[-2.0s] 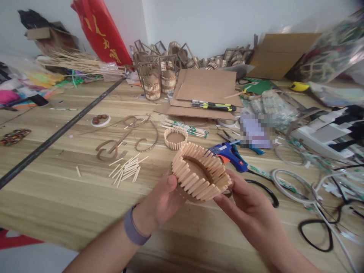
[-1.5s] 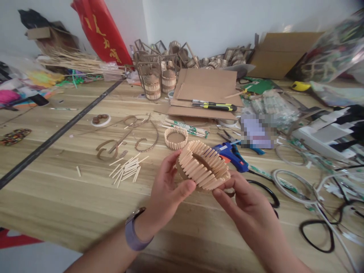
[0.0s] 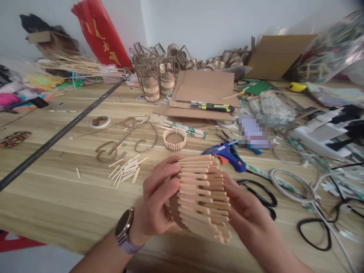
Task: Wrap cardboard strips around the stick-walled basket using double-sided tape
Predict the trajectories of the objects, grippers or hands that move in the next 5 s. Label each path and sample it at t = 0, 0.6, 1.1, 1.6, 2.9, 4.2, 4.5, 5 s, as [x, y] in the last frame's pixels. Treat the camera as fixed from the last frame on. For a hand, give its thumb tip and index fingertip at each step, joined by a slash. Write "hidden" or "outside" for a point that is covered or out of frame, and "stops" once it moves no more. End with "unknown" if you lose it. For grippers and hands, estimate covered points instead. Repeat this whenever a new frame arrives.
larger stick-walled basket: [201, 197] [168, 150] [171, 153] [178, 163] [186, 195] [195, 172] [196, 173] [198, 177]
long cardboard strip: [175, 211] [201, 186] [201, 183] [199, 190] [192, 235] [203, 190] [206, 193] [207, 201]
left hand: [193, 213]/[179, 185] [164, 157]/[163, 140] [165, 158]/[164, 143] [154, 165]/[181, 153] [167, 184]/[185, 187] [196, 190]/[202, 157] [204, 195]/[207, 160] [206, 208]/[206, 161]
right hand: [210, 196]/[196, 186] [226, 186]/[228, 183] [250, 201]/[245, 205] [237, 196]/[238, 204] [217, 203]/[223, 214] [224, 186]/[226, 186] [216, 189]/[221, 184] [216, 191]/[226, 181]

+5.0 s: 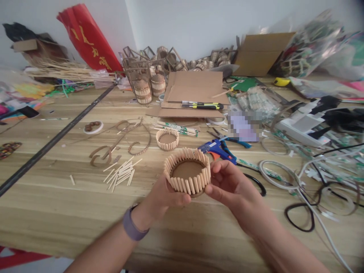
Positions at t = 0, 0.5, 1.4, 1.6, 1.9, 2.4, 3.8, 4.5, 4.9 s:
larger stick-walled basket: [187, 173] [190, 160] [180, 165] stops
small cardboard piece: hidden hidden [189, 182] [194, 186] [195, 196] [196, 199] hidden [188, 199] [185, 197]
thin double-sided tape roll: [279, 174] [279, 174] [279, 174] [279, 174] [279, 174] [279, 174] [196, 180] [233, 221] [214, 222]
left hand: [194, 200]/[195, 157] [185, 172]/[181, 148] [184, 191]/[183, 194] [191, 191]/[190, 193] [190, 196]/[198, 198] [185, 195]/[186, 202] [184, 198]/[193, 191] [181, 208]/[189, 199] [186, 225]/[189, 208]
right hand: [204, 184]/[215, 175] [200, 175]/[199, 167] [194, 179]/[192, 180] [198, 179]/[199, 188] [207, 170]/[208, 178] [229, 167]/[230, 169] [198, 195]/[198, 202] [214, 196]/[221, 209] [192, 195]/[199, 205]

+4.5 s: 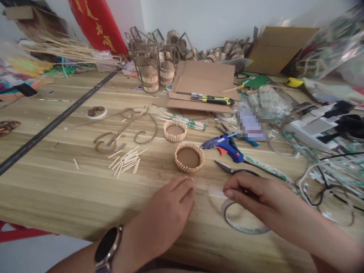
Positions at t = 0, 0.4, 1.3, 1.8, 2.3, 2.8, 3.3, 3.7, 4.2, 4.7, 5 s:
small cardboard piece: [197, 191] [191, 189] stops
thin double-sided tape roll: [246, 215] [221, 214] [222, 210] [222, 209] [223, 208] [224, 201] [222, 204] stops
left hand: [190, 199]/[197, 191] [191, 215]/[194, 199] [188, 217]/[188, 201] [191, 216]/[188, 201] [184, 205]/[186, 201] [182, 208]/[187, 202] [178, 207]/[185, 200] [178, 208]/[186, 199] [180, 207]/[185, 200] [181, 208]/[185, 203] [183, 209]/[185, 205]
right hand: [226, 190]/[231, 203] [198, 188]/[205, 197] [196, 188]/[202, 197] [196, 189]/[203, 196] [197, 189]/[204, 198] [199, 188]/[207, 195] [197, 190]/[203, 197] stops

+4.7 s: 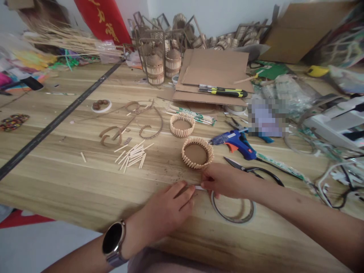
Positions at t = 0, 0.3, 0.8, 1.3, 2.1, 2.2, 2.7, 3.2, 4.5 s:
small cardboard piece: [198, 186] [198, 186] [198, 187] [202, 191] [207, 191] [210, 189] [211, 191] [209, 194] [209, 198]
thin double-sided tape roll: [233, 202] [233, 203] [234, 204] [232, 203] [237, 203] [238, 203] [242, 203] [236, 203] [235, 206]
left hand: [188, 205]/[192, 200] [190, 205]/[192, 201] [190, 194]/[195, 194] [205, 195]/[204, 205] [206, 195]/[204, 209] [205, 196]/[202, 211] [204, 198]/[203, 211] [203, 198]/[208, 203] [205, 201]/[208, 207]
right hand: [204, 185]/[209, 196] [206, 184]/[210, 197] [207, 184]/[209, 192] [214, 188]/[214, 198] [220, 192]/[208, 201] [222, 191]/[211, 195] [225, 192]/[223, 199] [222, 192]/[220, 203] [222, 194]/[221, 209]

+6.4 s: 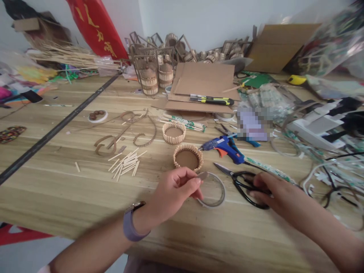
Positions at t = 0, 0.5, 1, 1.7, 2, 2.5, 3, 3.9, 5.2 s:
small cardboard piece: [202, 176] [241, 203] [236, 201] [234, 210] [228, 205] [226, 179] [234, 178] [231, 187] [224, 173]
black scissors: [245, 184] [244, 190] [225, 186] [225, 191] [224, 188] [268, 213] [259, 215] [277, 208] [253, 216]
left hand: [201, 180]/[199, 187] [241, 210]/[235, 210] [241, 204]/[228, 211] [233, 209]/[222, 217] [230, 206]/[221, 214] [225, 183]/[223, 194] [239, 180]/[232, 193] [235, 184]/[238, 196] [232, 176]/[225, 186]
right hand: [251, 189]/[256, 191] [250, 205]/[260, 211] [230, 205]/[227, 194] [225, 198]/[221, 207] [222, 203]/[220, 188] [251, 208]/[263, 207] [253, 225]/[239, 195] [261, 201]/[243, 196] [253, 218]/[221, 203]

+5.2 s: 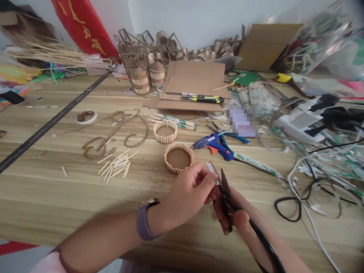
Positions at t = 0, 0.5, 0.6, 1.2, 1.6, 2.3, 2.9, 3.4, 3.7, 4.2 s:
small cardboard piece: [212, 170] [211, 170] [211, 170] [212, 170] [211, 170] [213, 173] [210, 175] [198, 192] [190, 191] [192, 189]
black scissors: [237, 211] [236, 211] [236, 211] [233, 211] [232, 211] [231, 214] [248, 191] [253, 187] stops
left hand: [219, 173]/[214, 183] [216, 173]/[211, 184] [216, 173]/[212, 184] [218, 174]/[213, 185] [218, 173]/[212, 185] [217, 174]/[210, 189] [216, 175]/[209, 184] [200, 189]/[194, 198] [190, 187]/[189, 197] [190, 188]/[189, 193]
right hand: [238, 213]/[211, 200] [239, 214]/[212, 202] [241, 218]/[214, 206] [233, 214]/[215, 212] [229, 209]/[218, 213] [235, 216]/[218, 215] [247, 191]/[241, 178] [196, 190]/[199, 207] [190, 191]/[194, 199] [194, 186]/[201, 195]

